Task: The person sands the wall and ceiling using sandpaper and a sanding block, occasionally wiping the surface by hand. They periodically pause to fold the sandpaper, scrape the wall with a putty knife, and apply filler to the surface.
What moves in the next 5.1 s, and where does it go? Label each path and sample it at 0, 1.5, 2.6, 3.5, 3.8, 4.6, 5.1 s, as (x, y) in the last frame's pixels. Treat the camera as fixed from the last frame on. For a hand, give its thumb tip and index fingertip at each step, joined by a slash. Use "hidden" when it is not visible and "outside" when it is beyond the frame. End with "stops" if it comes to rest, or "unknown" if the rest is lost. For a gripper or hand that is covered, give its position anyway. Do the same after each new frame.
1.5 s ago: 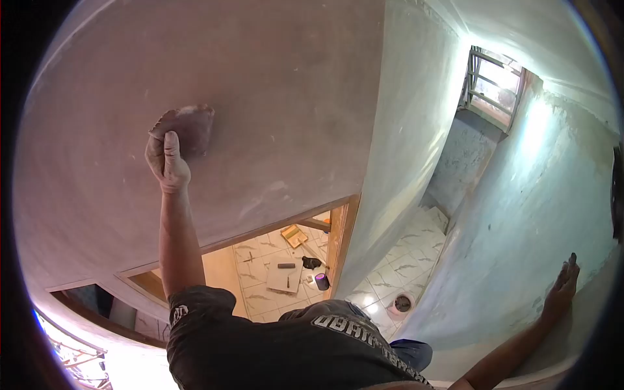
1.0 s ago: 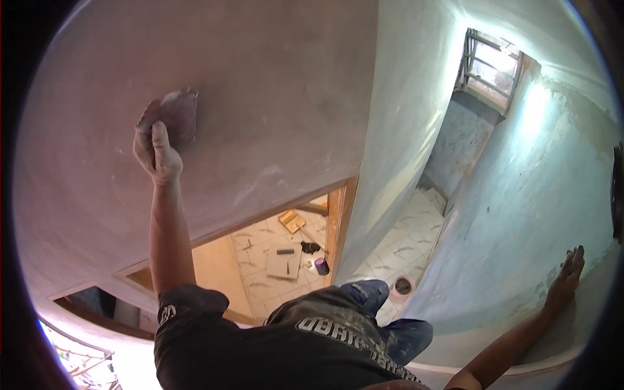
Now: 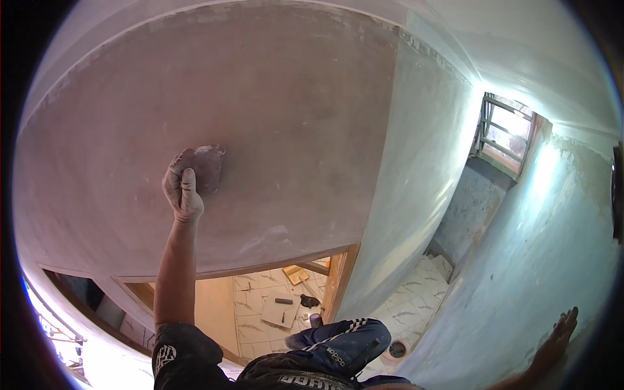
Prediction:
maroon sandpaper pad: (200, 168) (199, 169) hidden hidden hidden (151, 166) (190, 170)
narrow folded gray sandpaper strip: hidden hidden hidden hidden hidden (386, 279) (315, 277)
left hand: (188, 167)/(193, 152) (181, 171)/(185, 155) (205, 159)/(210, 147) (215, 173)/(221, 159) (208, 174)/(215, 158) (141, 171)/(156, 150) (180, 168)/(186, 148)
right hand: (566, 319)/(574, 307) (560, 325)/(573, 313) (576, 319)/(580, 319) (569, 324)/(573, 325) (560, 322)/(564, 322) (397, 276)/(389, 276) (323, 276)/(315, 277)

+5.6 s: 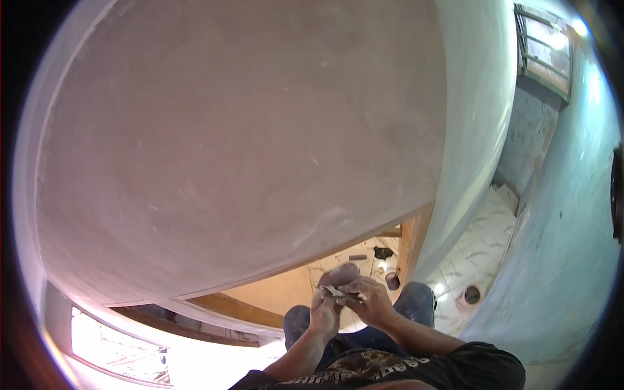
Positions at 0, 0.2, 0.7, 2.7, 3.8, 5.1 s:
maroon sandpaper pad: (340, 276) (342, 288) (342, 322) (202, 254) (159, 26) (292, 110)
narrow folded gray sandpaper strip: (334, 292) (335, 301) (327, 316) (283, 346) (267, 342) (281, 343)
left hand: (333, 287)/(341, 272) (334, 305)/(344, 289) (338, 319)/(343, 313) (284, 341)/(288, 337) (264, 336)/(269, 331) (278, 333)/(281, 329)
right hand: (342, 301)/(344, 290) (341, 309)/(345, 299) (335, 320)/(324, 308) (211, 268)/(192, 262) (150, 52)/(155, 17) (305, 124)/(302, 82)

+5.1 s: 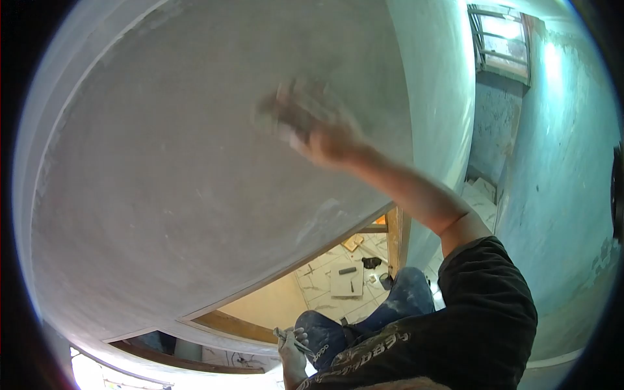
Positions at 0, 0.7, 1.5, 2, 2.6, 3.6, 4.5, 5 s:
maroon sandpaper pad: (291, 115) (336, 224) (274, 107) (104, 144) (143, 268) (304, 262) (305, 332) (218, 333)
narrow folded gray sandpaper strip: (293, 342) (283, 353) (271, 352) (271, 363) outside (266, 363) (291, 310) (307, 226)
left hand: (288, 333)/(290, 329) (279, 343)/(282, 339) (269, 343)/(275, 341) (272, 357)/(277, 354) (268, 388)/(273, 383) (256, 360)/(260, 355) (299, 336)/(310, 327) (228, 344)/(216, 347)
right hand: (300, 125)/(297, 95) (330, 234)/(335, 213) (267, 129)/(264, 103) (113, 177)/(118, 149) (152, 276)/(136, 275) (310, 267)/(292, 259) (305, 325)/(306, 316) (306, 264)/(300, 251)

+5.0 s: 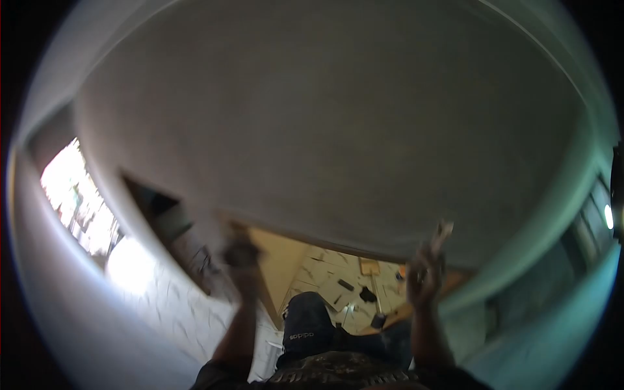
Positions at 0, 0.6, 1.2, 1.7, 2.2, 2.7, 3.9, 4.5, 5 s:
maroon sandpaper pad: (240, 249) (188, 82) (205, 36) (161, 75) (163, 145) (209, 192) (320, 56) (316, 18) (372, 128)
narrow folded gray sandpaper strip: (441, 237) (482, 182) (479, 190) (478, 189) (477, 189) (474, 186) (471, 186) (476, 189) (481, 191)
left hand: (239, 264)/(226, 257) (198, 87)/(190, 75) (201, 39)/(200, 21) (168, 74)/(168, 66) (174, 143)/(169, 137) (217, 194)/(207, 187) (313, 52)/(309, 25) (339, 33)/(329, 12) (364, 123)/(368, 98)
right hand: (412, 263)/(419, 250) (445, 195)/(468, 177) (448, 203)/(467, 183) (447, 203)/(466, 183) (450, 202)/(468, 182) (439, 197)/(456, 179) (448, 210)/(466, 191) (451, 215)/(474, 195) (454, 215)/(478, 197)

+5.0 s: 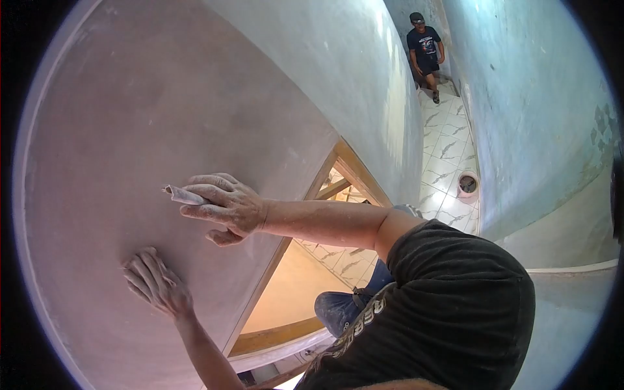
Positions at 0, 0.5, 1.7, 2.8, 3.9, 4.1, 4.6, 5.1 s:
maroon sandpaper pad: (142, 270) (98, 323) (323, 303) (343, 282) (345, 279) (345, 279) (345, 280) hidden
narrow folded gray sandpaper strip: (185, 196) (184, 197) (333, 245) (349, 258) (347, 263) stops
left hand: (138, 279)/(119, 273) (112, 308)/(96, 305) (312, 307)/(317, 297) (331, 285)/(339, 276) stops
right hand: (209, 233)/(184, 214) (209, 232)/(185, 212) (340, 261)/(333, 256) (360, 270)/(355, 271) (359, 275)/(355, 275) stops

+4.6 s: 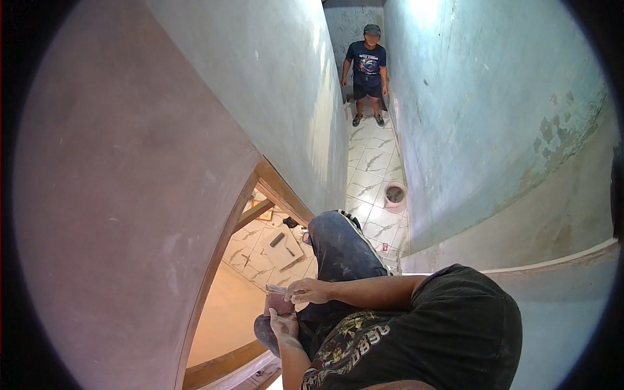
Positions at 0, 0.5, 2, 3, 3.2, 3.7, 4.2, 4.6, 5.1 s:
maroon sandpaper pad: (280, 304) hidden (278, 304) (282, 306) (282, 304) (279, 287) (272, 295) (285, 299) (298, 264)
narrow folded gray sandpaper strip: (278, 290) (278, 290) hidden (321, 204) (306, 232) (273, 292) (278, 309) (283, 313) (279, 325)
right hand: (294, 302)/(289, 300) (294, 303)/(289, 301) (294, 306)/(292, 304) (330, 229)/(324, 225) (386, 207)/(384, 207) (288, 304)/(285, 301) (291, 303)/(277, 284) (288, 307)/(281, 304) (301, 273)/(297, 274)

